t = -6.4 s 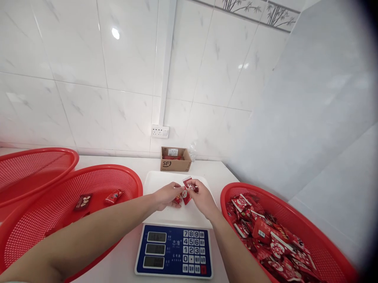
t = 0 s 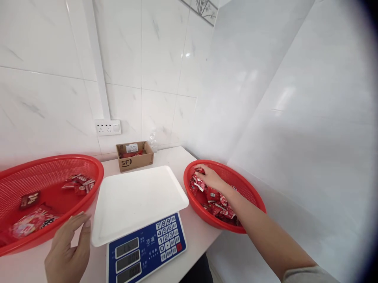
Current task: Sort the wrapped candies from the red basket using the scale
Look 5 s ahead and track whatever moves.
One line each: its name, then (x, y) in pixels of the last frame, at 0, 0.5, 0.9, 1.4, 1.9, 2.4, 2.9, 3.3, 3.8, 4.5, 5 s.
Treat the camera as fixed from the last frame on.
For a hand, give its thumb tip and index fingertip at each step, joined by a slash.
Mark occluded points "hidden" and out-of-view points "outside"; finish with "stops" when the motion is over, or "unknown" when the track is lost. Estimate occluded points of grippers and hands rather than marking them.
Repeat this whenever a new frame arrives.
dark red wrapped candy: (200, 171) (156, 174) (151, 173) (138, 208) (134, 197) stops
red and white wrapped candy: (199, 183) (153, 185) (150, 180) (143, 186) (144, 190) (146, 185) stops
red and white wrapped candy: hidden hidden hidden hidden hidden hidden hidden hidden (211, 173) (174, 194) (161, 178)
right hand: (196, 172)/(194, 169) (153, 175)/(151, 171) (148, 177)/(146, 171) (139, 209)/(137, 188) (134, 201)/(134, 182) (139, 194)/(139, 177) (201, 182)/(200, 176) (204, 183)/(207, 185) (209, 172)/(213, 176) (162, 184)/(160, 180) (158, 183)/(156, 175)

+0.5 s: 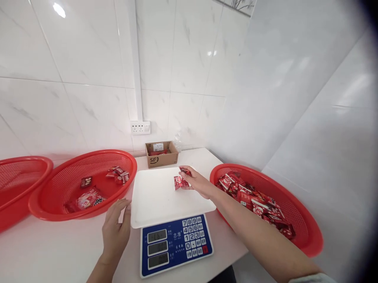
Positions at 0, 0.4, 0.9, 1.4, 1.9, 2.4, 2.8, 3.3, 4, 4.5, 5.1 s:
dark red wrapped candy: (185, 171) (181, 171) (170, 201) (165, 191) stops
red and white wrapped candy: (180, 182) (177, 177) (170, 182) (171, 186) (173, 182) (173, 182) (173, 182) (173, 182) (173, 182) (173, 182) (169, 182)
red candy with yellow print: hidden hidden hidden hidden hidden hidden hidden hidden (182, 191) (181, 192) (170, 204)
red and white wrapped candy: hidden hidden hidden hidden hidden hidden hidden (241, 178) (199, 195) (186, 178) (184, 178)
right hand: (181, 173)/(178, 169) (177, 174)/(175, 168) (169, 202)/(166, 183) (163, 195)/(163, 177) (168, 189)/(167, 174) (229, 186)/(228, 180) (233, 189)/(237, 191) (240, 177)/(244, 181) (190, 183)/(187, 179) (185, 181)/(183, 173) (170, 200)/(169, 183)

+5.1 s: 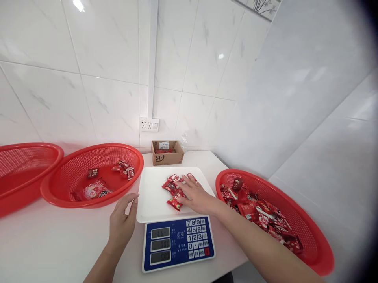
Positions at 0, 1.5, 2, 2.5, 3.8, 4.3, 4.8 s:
dark red wrapped candy: (169, 186) (169, 186) (169, 186) (169, 186) (169, 186) (159, 190) (168, 190)
red candy with white lettering: hidden hidden hidden hidden (190, 203) (192, 190) (192, 203)
right hand: (176, 198)/(175, 181) (226, 209)/(222, 192) (225, 204)/(222, 197) (227, 198)/(224, 197) (175, 192)/(174, 179) (157, 202)/(157, 188) (178, 191)/(178, 176)

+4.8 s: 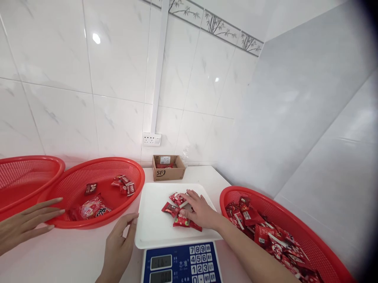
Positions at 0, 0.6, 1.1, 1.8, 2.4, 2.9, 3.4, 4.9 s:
red plastic basket: (25, 182) (25, 182) (25, 182) (25, 182) (110, 194) (98, 205) stops
red candy with yellow print: (182, 221) (179, 209) stops
red candy with white lettering: (196, 225) (194, 219) (193, 215) stops
left hand: (136, 221)/(138, 217) (135, 223)/(137, 217) (133, 220)/(136, 217) (67, 204)/(53, 191) (110, 215)/(112, 206) (160, 215)/(162, 203) (157, 204)/(166, 198) (175, 202)/(174, 192)
right hand: (180, 210)/(181, 193) (170, 216)/(167, 201) (190, 221)/(186, 200) (244, 252)/(234, 233) (243, 257)/(233, 236) (241, 249)/(231, 230) (240, 245)/(231, 229) (239, 246)/(230, 230)

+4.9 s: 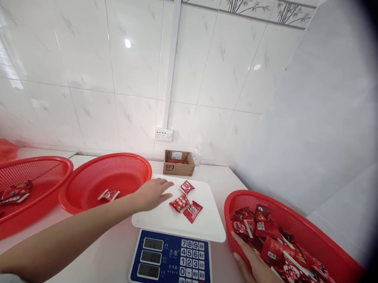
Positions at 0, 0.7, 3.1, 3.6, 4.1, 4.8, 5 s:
left hand: (172, 193)/(174, 184) (152, 181)/(157, 175) (121, 187)/(121, 183) (116, 205)/(118, 203) unknown

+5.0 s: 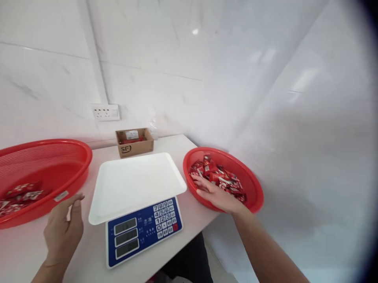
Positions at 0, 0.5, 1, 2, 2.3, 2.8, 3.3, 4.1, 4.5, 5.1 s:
red and white wrapped candy: hidden hidden hidden (164, 160) (166, 173) (152, 179) (146, 177) stops
right hand: (198, 189)/(193, 176) (195, 189)/(189, 171) (192, 176)/(192, 172) (161, 166)/(158, 160) (164, 180)/(160, 171) (146, 199)/(142, 180) (160, 168)/(161, 153) (188, 170)/(190, 170) (187, 171)/(190, 173) (182, 155)/(187, 160)

